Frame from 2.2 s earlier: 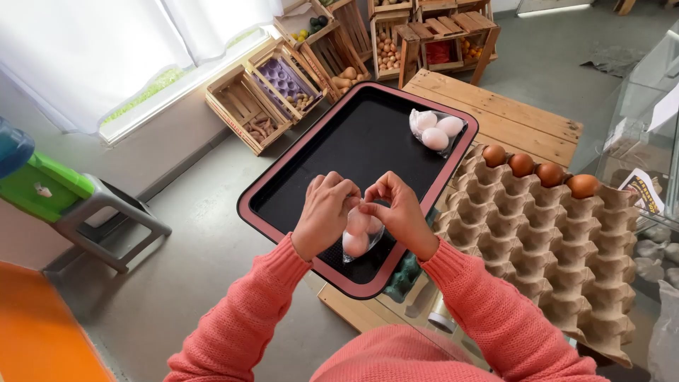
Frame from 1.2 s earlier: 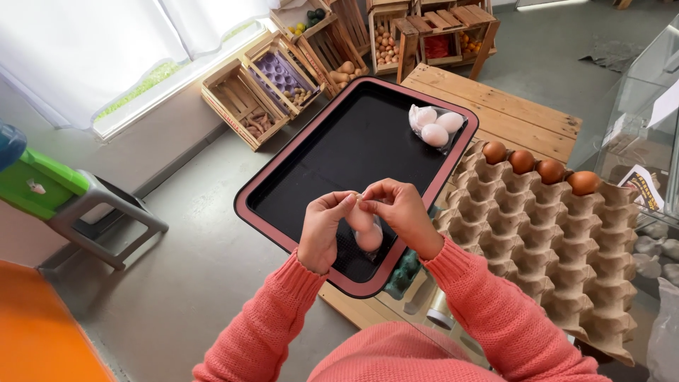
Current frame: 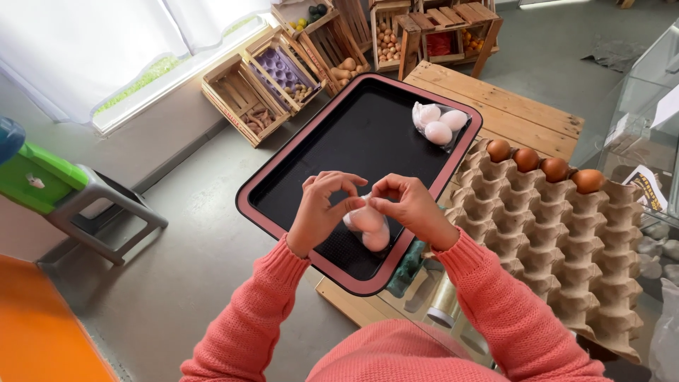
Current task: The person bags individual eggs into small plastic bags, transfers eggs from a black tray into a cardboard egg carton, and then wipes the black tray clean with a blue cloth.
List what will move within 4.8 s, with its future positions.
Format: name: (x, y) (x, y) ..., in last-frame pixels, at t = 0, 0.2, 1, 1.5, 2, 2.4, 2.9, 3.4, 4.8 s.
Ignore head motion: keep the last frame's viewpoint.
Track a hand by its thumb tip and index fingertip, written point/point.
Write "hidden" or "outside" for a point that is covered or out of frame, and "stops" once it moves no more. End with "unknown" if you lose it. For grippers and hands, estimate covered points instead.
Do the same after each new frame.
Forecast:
small plastic bag of white eggs: (368, 224) (368, 224) (368, 224) (370, 221) (372, 223) (373, 223) (371, 216) (375, 169) (407, 148)
left hand: (367, 201)/(357, 202) (367, 205)/(363, 195) (368, 204)/(363, 198) (369, 205)/(360, 200) (372, 201)/(364, 206) (371, 209)/(363, 210) (394, 238)/(354, 194) (371, 171)/(360, 148) (400, 147)/(399, 144)
right hand: (370, 203)/(370, 199) (366, 204)/(368, 201) (362, 207)/(368, 196) (370, 193)/(373, 196) (372, 184)/(369, 195) (377, 185)/(376, 196) (371, 182)/(372, 196) (408, 181)/(409, 165) outside

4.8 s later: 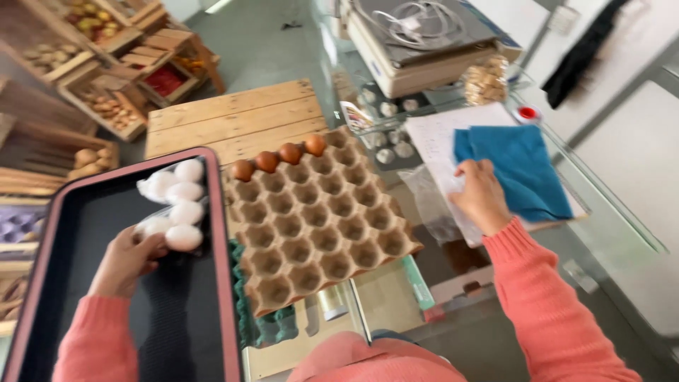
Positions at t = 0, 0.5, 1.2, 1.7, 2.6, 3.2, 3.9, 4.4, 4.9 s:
clear plastic bag: (463, 207) (252, 221) outside (232, 347) outside (171, 343) (167, 345) (172, 340) (174, 338)
brown egg: (243, 170) (243, 170) (243, 170) (243, 170) (243, 170) (243, 170) (243, 170) (237, 169) (226, 163)
left hand: (162, 234)/(160, 232) (113, 250)/(94, 225) (135, 321)/(145, 314) (148, 365)/outside outside outside (197, 355)/(121, 316) (186, 360)/(115, 326) (183, 363)/(108, 330)
right hand: (455, 198)/(459, 175) (277, 208)/(274, 195) (183, 342)/(196, 330) (180, 315)/(203, 315) outside/(252, 377) (231, 350)/(202, 333) (194, 379)/(146, 357) (251, 179)/(228, 171) (228, 175)/(220, 155)

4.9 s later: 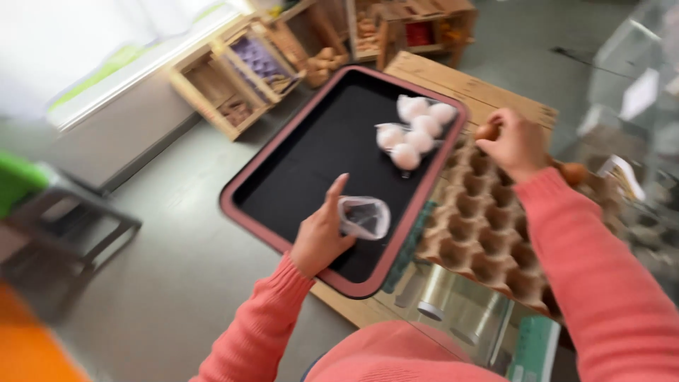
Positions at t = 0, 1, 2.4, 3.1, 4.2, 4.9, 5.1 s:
clear plastic bag: (363, 218) (362, 219) (367, 222) (373, 217) (379, 211) (366, 216) (364, 216)
brown egg: (487, 133) (354, 218) (358, 219) (357, 223) hidden hidden hidden
brown egg: (522, 154) (522, 154) (375, 213) (378, 221) (389, 220) hidden hidden
brown egg: (546, 163) (546, 163) (546, 163) (546, 163) (542, 158) (373, 208) (366, 207)
left hand: (352, 237)/(341, 176) (357, 235)/(342, 175) (368, 239)/(353, 181) (366, 239)/(358, 182) (368, 234)/(366, 222) (355, 222)/(350, 222) (359, 222)/(350, 216)
right hand: (479, 142)/(491, 123) (393, 206)/(390, 192) (376, 228)/(369, 199) (406, 205)/(385, 186) (540, 161)/(529, 153) (370, 227)/(373, 197) (363, 220)/(371, 195)

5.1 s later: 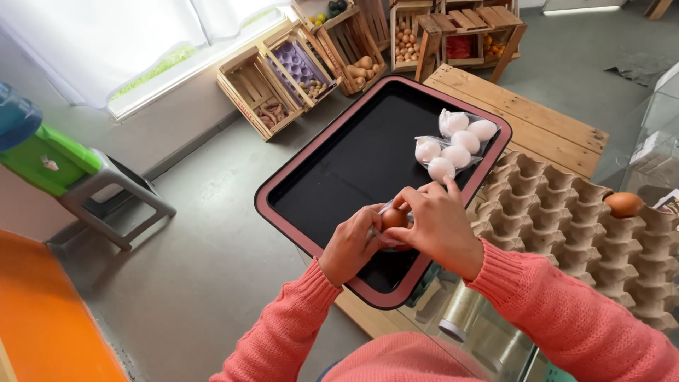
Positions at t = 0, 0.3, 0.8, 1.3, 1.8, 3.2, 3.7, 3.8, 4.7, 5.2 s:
clear plastic bag: (390, 228) (389, 227) (387, 228) (393, 230) (398, 234) (413, 228) (420, 226) (413, 226) (408, 233) (404, 229)
brown egg: (394, 220) (391, 221) (398, 227) (408, 229) (401, 231) hidden hidden hidden hidden hidden
brown egg: (623, 204) (623, 204) (628, 202) (632, 201) (564, 172) (431, 227) (444, 232) hidden hidden hidden
left hand: (385, 234)/(377, 227) (395, 240)/(383, 205) (379, 246)/(371, 206) (388, 245)/(374, 204) (388, 248)/(382, 212) (423, 246)/(431, 212) (422, 234)/(425, 212) (407, 228)/(410, 218) (399, 222)/(404, 217) (393, 245)/(388, 250)
right hand: (389, 232)/(399, 208) (383, 233)/(399, 207) (557, 191)/(579, 171) (616, 213)/(605, 193) (536, 184)/(544, 160) (432, 225)/(425, 194) (445, 199)/(449, 173) (448, 196)/(453, 182) (433, 212)/(433, 202) (417, 216)/(432, 221)

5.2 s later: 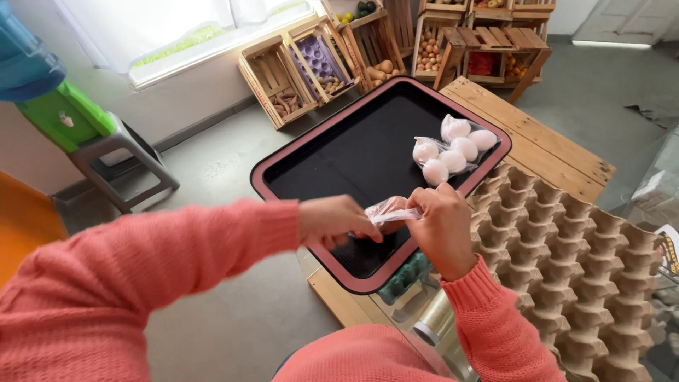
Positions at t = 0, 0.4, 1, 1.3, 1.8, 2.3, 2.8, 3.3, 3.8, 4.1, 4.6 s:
clear plastic bag: (386, 218) (403, 207) (369, 217) (360, 213) (372, 217) (376, 221) (377, 221) (368, 217) stops
left hand: (372, 231)/(367, 235) (381, 194)/(402, 178) (381, 208)/(373, 206) (368, 192)/(361, 198) (367, 203)/(370, 193) (377, 192)/(369, 195) (381, 193)/(372, 197) (382, 195)/(378, 196) (379, 189)/(381, 197) (380, 187)/(386, 193) (367, 195)/(364, 197)
right hand: (401, 209)/(414, 215) (409, 202)/(426, 191) (380, 188)/(383, 196) (380, 189)/(377, 193) (380, 188)/(381, 186) (384, 184)/(384, 189) (383, 188)/(378, 193) (381, 197)/(384, 185) (384, 196)/(389, 194) (378, 193)/(388, 190) (391, 204)/(399, 209)

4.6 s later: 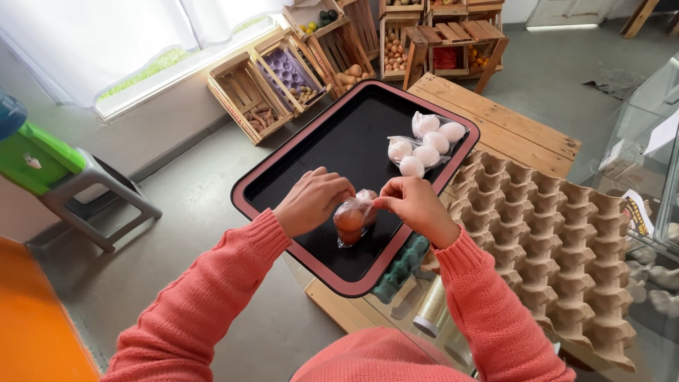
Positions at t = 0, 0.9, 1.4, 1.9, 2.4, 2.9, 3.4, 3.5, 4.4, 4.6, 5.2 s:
clear plastic bag: (353, 219) (355, 223) (352, 226) (354, 218) (349, 219) (352, 223) (353, 224) (353, 224) (358, 231) (368, 227) (370, 222)
left hand: (348, 195)/(346, 198) (364, 184)/(370, 179) (363, 208)/(359, 200) (360, 202)/(358, 204) (348, 208)/(341, 206) (353, 198)/(354, 203) (353, 198)/(355, 204) (355, 197)/(353, 202) (372, 212)/(359, 208) (374, 206)/(359, 206) (373, 199)/(362, 202)
right hand: (373, 202)/(382, 205) (358, 191)/(358, 193) (356, 194)/(358, 198) (361, 202)/(360, 188) (353, 207)/(361, 196) (353, 209)/(357, 204) (355, 209)/(354, 207) (356, 209)/(354, 206) (367, 204)/(370, 205) (363, 202)/(367, 204) (369, 185)/(370, 196)

